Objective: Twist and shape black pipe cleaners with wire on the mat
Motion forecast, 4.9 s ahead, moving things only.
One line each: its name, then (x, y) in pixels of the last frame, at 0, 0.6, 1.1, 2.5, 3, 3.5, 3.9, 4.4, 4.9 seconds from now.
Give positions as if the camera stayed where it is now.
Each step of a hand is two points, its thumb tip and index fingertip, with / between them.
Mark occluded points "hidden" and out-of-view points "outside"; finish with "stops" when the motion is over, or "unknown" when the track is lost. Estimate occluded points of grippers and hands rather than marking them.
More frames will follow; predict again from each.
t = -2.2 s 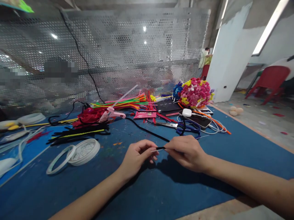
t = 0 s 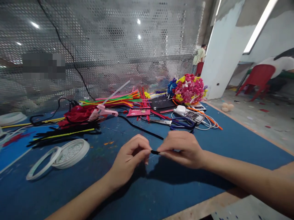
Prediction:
black pipe cleaner: (155, 152) (156, 149) (156, 152) (155, 159) (154, 159) (155, 156) (156, 156) (155, 157) (149, 155)
thin silver wire: (154, 156) hidden hidden hidden hidden hidden hidden hidden (188, 140)
left hand: (151, 148)/(151, 155) (154, 159)/(156, 161) (153, 152)/(153, 156) (155, 154)/(154, 166) (150, 163)/(152, 160) (153, 155)/(153, 161) (148, 159)/(153, 157) (156, 153)/(151, 163) (154, 156)/(153, 151)
right hand: (162, 152)/(159, 153) (161, 146)/(163, 150) (159, 153)/(161, 157) (160, 160)/(164, 161) (160, 157)/(159, 161) (161, 157)/(162, 158) (161, 156)/(163, 158) (162, 161)/(159, 159) (159, 157)/(149, 151)

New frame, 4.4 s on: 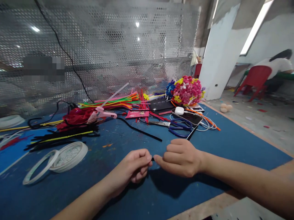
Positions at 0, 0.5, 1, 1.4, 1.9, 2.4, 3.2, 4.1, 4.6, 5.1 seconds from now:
black pipe cleaner: (153, 159) (147, 158) (155, 150) (161, 154) (156, 147) (159, 150) (163, 151) (172, 170) (175, 163) (178, 162)
thin silver wire: hidden (186, 142) (154, 151) (154, 154) (153, 148) hidden hidden hidden hidden hidden
left hand: (155, 155)/(150, 165) (153, 159)/(152, 153) (151, 152)/(150, 153) (154, 156)/(152, 157) (150, 150)/(147, 152) (149, 148)/(144, 150) (149, 148)/(144, 152) (154, 165)/(148, 169) (151, 158)/(149, 160) (151, 157)/(149, 157)
right hand: (160, 164)/(158, 161) (158, 159)/(148, 153) (160, 148)/(152, 147) (160, 156)/(155, 157) (157, 145)/(161, 148) (158, 148)/(156, 149) (157, 148)/(158, 151) (158, 163)/(150, 163) (157, 156)/(153, 148) (155, 157)/(148, 147)

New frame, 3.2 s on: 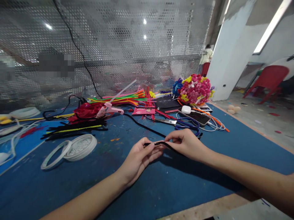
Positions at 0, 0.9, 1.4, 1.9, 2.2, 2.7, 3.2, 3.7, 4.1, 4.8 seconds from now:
black pipe cleaner: (170, 147) (180, 165) (182, 159) (186, 158) (188, 158) (187, 157) (185, 154) (194, 153) (215, 155) (174, 130)
left hand: (157, 143)/(151, 147) (162, 159)/(156, 162) (158, 152)/(157, 155) (158, 152)/(156, 152) (160, 153)/(156, 155) (158, 154)/(152, 155) (153, 148)/(155, 148) (155, 162)/(164, 161) (160, 155)/(160, 162) (166, 159)/(162, 166)
right hand: (164, 144)/(165, 147) (166, 158)/(157, 158) (164, 151)/(160, 143) (163, 152)/(156, 143) (163, 153)/(156, 145) (165, 156)/(156, 144) (164, 149)/(159, 143) (165, 152)/(164, 156) (168, 155)/(164, 155) (163, 141)/(164, 141)

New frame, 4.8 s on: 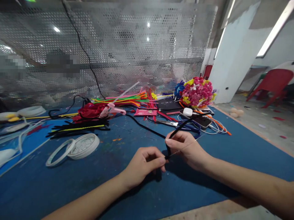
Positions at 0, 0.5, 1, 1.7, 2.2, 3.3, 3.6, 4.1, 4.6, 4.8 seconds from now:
black pipe cleaner: (175, 131) (163, 125) (145, 146) (139, 182) (141, 125) (113, 175) (108, 174) (133, 179) (150, 182) (149, 182)
thin silver wire: hidden hidden hidden (112, 154) (107, 165) (123, 142) (126, 139) (144, 134) (116, 143) (121, 142)
left hand: (167, 160)/(163, 166) (162, 149)/(162, 154) (160, 148)/(164, 135) (155, 156)/(161, 149) (161, 157)/(158, 164) (159, 150)/(157, 153) (160, 154)/(159, 158) (158, 155)/(158, 155) (154, 153)/(160, 151) (157, 155)/(160, 149)
right hand: (165, 141)/(165, 142) (161, 149)/(157, 148) (172, 145)/(174, 152) (162, 147)/(164, 154) (165, 162)/(167, 169) (159, 155)/(159, 157) (160, 161)/(160, 164) (160, 157)/(162, 162) (162, 153)/(165, 158) (162, 150)/(165, 155)

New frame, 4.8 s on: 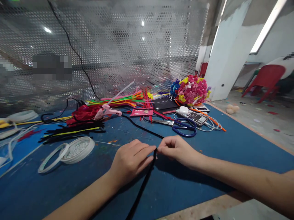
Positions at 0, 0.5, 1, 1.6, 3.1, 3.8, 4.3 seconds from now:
black pipe cleaner: (144, 184) (145, 136) (130, 137) (134, 164) (94, 164) (129, 139) (114, 153)
thin silver wire: (115, 145) (123, 142) (115, 137) hidden hidden hidden (119, 139)
left hand: (152, 156)/(155, 150) (151, 150)/(149, 155) (143, 156)/(151, 155) (149, 148)/(150, 158) (155, 151)/(151, 156) (147, 155)/(154, 153) (147, 156)/(154, 154)
right hand: (157, 150)/(161, 156) (158, 157)/(160, 162) (159, 156)/(161, 162) (160, 157)/(161, 163) (159, 156)/(161, 163) (159, 155)/(158, 160) (159, 156)/(158, 160)

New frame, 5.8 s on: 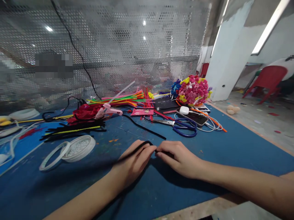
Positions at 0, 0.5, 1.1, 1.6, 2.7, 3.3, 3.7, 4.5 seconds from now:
black pipe cleaner: (117, 162) (110, 163) (125, 139) (108, 157) (168, 138) (151, 125) (135, 140) (138, 146)
left hand: (149, 155)/(157, 150) (152, 157)/(155, 157) (153, 145)/(152, 157) (153, 149)/(159, 148) (147, 155)/(154, 158) (151, 155)/(156, 151) (153, 159)/(154, 158) (146, 141)/(149, 158)

